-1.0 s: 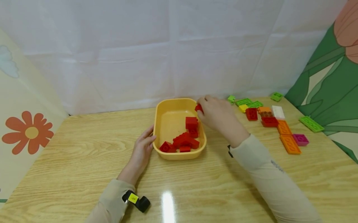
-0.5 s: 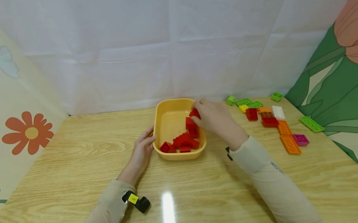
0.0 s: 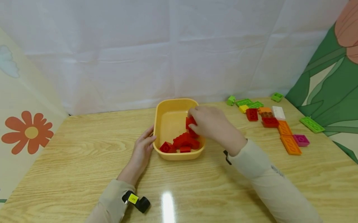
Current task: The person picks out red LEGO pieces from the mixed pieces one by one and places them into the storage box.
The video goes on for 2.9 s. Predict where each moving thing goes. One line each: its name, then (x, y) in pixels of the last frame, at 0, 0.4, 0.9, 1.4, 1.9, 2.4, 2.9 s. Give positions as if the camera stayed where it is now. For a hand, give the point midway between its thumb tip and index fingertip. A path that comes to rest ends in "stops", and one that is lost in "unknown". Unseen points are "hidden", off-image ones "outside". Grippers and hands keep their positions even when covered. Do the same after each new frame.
red LEGO brick: (192, 121) (191, 128) (192, 133) (192, 135) (196, 142) stops
right hand: (198, 124) (197, 131) (197, 133) (197, 133) (198, 131) (203, 123) (210, 117)

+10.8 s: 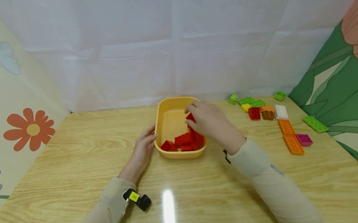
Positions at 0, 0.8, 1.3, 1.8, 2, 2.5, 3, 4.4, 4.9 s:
red rectangular LEGO brick: (191, 119) (180, 134) (176, 139) stops
right hand: (193, 119) (182, 135) (178, 141) (176, 142) (177, 142) (177, 141) (179, 137) (197, 113) unknown

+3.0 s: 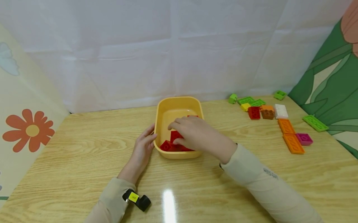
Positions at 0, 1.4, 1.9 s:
right hand: (179, 137) (196, 113) unknown

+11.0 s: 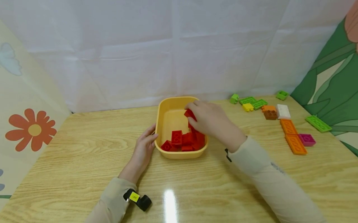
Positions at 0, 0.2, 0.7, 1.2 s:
red LEGO brick: (190, 115) (187, 117) (182, 123) (177, 130)
right hand: (195, 114) (192, 117) (187, 124) (183, 130)

